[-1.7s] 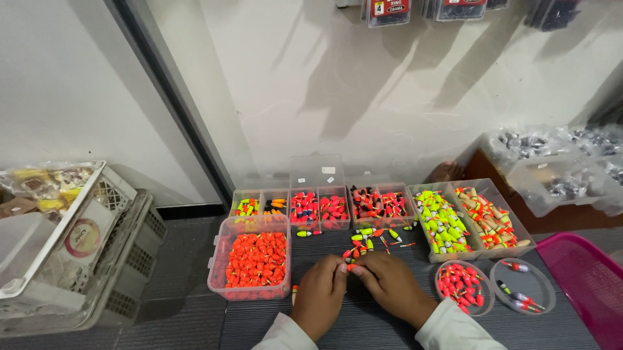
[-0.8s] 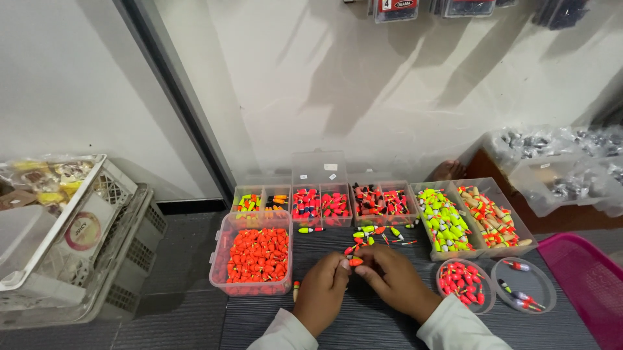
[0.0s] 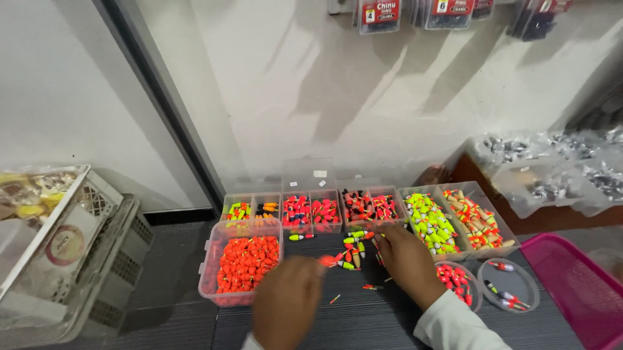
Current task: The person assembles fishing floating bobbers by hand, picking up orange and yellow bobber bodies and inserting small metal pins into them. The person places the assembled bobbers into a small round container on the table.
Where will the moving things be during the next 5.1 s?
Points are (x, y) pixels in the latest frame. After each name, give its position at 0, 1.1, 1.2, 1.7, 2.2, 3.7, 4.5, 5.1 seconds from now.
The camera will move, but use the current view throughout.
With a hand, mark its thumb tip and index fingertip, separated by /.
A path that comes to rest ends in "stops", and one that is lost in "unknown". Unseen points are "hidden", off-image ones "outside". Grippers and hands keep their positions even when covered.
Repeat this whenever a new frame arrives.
left hand: (319, 271)/(318, 273) (340, 279)/(332, 293) (338, 276)/(340, 290) (331, 272)/(333, 291) (335, 277)/(338, 294) (335, 279)/(338, 295) (340, 278)/(335, 292) (304, 264)/(304, 266)
right hand: (380, 238)/(372, 228) (350, 274)/(349, 273) (348, 278)/(346, 263) (348, 274)/(341, 269) (348, 276)/(343, 275) (347, 278)/(347, 282) (350, 278)/(347, 281) (343, 260)/(340, 251)

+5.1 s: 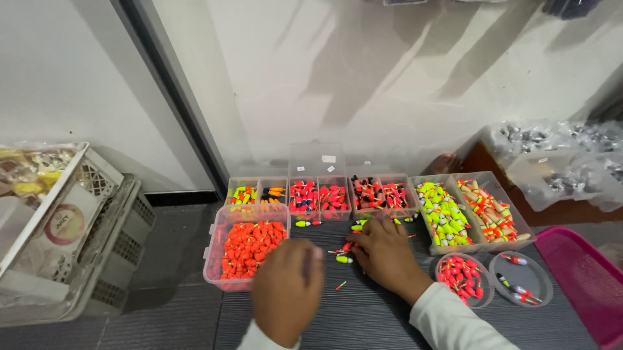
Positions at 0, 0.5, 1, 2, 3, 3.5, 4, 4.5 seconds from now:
pink-red bobber: hidden hidden hidden (356, 264) (361, 270) (359, 266) (401, 264) hidden
left hand: (316, 254)/(315, 255) (347, 262)/(342, 271) (347, 259)/(347, 263) (361, 271)/(355, 259) (357, 268)/(358, 273) (361, 269)/(359, 270) (377, 290)/(369, 263) outside/(402, 306)
right hand: (352, 249)/(350, 240) (353, 258)/(354, 253) (356, 263)/(357, 265) (365, 264)/(361, 270) (368, 269)/(371, 279) (367, 264)/(371, 278) (410, 269)/(409, 273) (381, 254)/(380, 249)

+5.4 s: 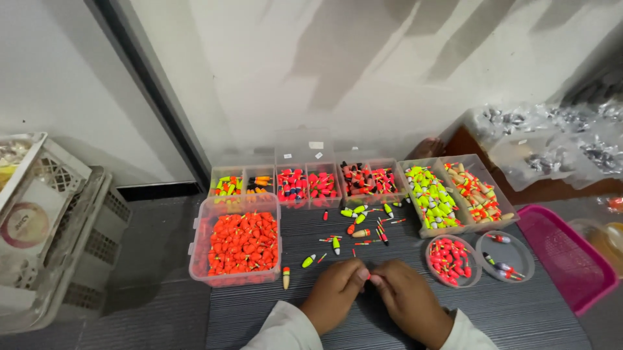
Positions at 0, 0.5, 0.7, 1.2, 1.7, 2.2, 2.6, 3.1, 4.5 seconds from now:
left hand: (366, 269)/(360, 288) (373, 274)/(367, 287) (371, 272)/(370, 274) (368, 267)/(366, 287) (373, 278)/(371, 279) (367, 266)/(366, 276) (364, 265)/(365, 281) (368, 271)/(366, 287) (373, 275)/(369, 281)
right hand: (372, 280)/(372, 280) (378, 275)/(378, 285) (377, 272)/(376, 283) (377, 275)/(375, 285) (378, 273)/(377, 285) (379, 272)/(379, 284) (378, 275)/(376, 282) (379, 273)/(379, 284) (385, 250)/(391, 249)

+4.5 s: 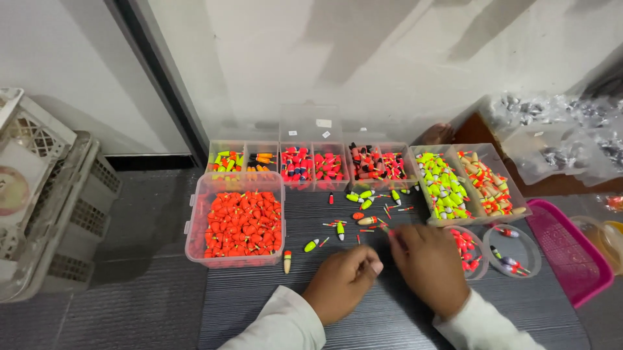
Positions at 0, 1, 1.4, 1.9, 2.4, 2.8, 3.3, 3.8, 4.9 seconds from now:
pink and black bobber: (390, 233) (383, 267) (383, 265) (383, 265) (383, 263) (382, 263) (383, 264) (382, 264) hidden
left hand: (379, 265)/(375, 271) (377, 265)/(374, 273) (378, 263)/(374, 273) (377, 264)/(377, 273) (374, 263)/(372, 270) (374, 262)/(372, 270) (374, 264)/(372, 273) (374, 262)/(371, 271) (379, 266)/(380, 246)
right hand: (391, 238)/(398, 238) (383, 270)/(383, 269) (383, 270)/(382, 266) (388, 267)/(385, 270) (384, 270)/(382, 259) (382, 269)/(384, 262) (385, 267)/(384, 267) (384, 267)/(383, 272) (412, 182)/(411, 188)

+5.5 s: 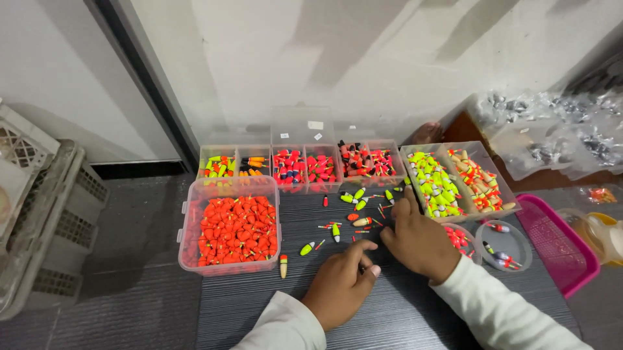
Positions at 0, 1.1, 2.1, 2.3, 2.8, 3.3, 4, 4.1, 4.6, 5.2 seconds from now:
yellow and white bobber: (389, 196) (389, 196) (389, 196) (389, 196) (389, 196) (389, 196) (389, 196) (389, 196) (384, 226) (382, 287)
left hand: (376, 271)/(376, 247) (375, 272)/(377, 251) (380, 280)/(387, 263) (390, 309)/(399, 294) (390, 327)/(403, 290) (420, 325)/(423, 281) (407, 296)/(402, 252) (408, 296)/(402, 251) (404, 322)/(403, 269) (382, 292)/(372, 291)
right hand: (387, 230)/(398, 215) (418, 197)/(408, 175) (383, 217)/(387, 192) (367, 213)/(386, 188) (363, 207)/(384, 184) (378, 206)/(372, 188) (510, 241)/(512, 229) (508, 245)/(511, 231) (391, 233)/(384, 223) (378, 244)/(372, 239)

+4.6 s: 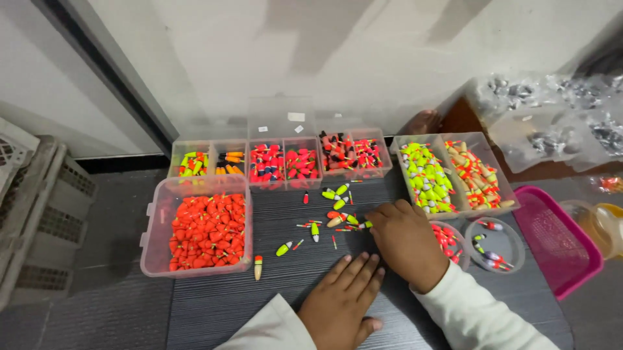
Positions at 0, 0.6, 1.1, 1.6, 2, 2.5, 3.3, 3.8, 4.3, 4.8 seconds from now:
yellow and white bobber: (367, 225) (346, 281) (326, 259) (320, 252) (319, 252) (332, 254) (338, 254) (340, 247) (341, 248) hidden
thin striped bobber pin: hidden hidden (350, 229) (350, 264) (351, 265) (354, 268) (355, 263) (355, 257) (354, 259) hidden
left hand: (382, 326)/(383, 270) (360, 295)/(351, 293) (338, 264)/(351, 274) (330, 257)/(346, 274) (335, 259)/(346, 278) (342, 267)/(346, 273) (346, 272)/(345, 263) (344, 262)/(346, 255) (340, 259)/(344, 256) (335, 242)/(336, 223)
right hand: (374, 232)/(367, 220) (358, 244)/(353, 238) (361, 238)/(353, 217) (359, 263)/(352, 261) (358, 264)/(351, 261) (359, 272)/(355, 269) (361, 262)/(358, 272) (361, 258)/(358, 265) (360, 260)/(356, 264) (464, 209)/(468, 205)

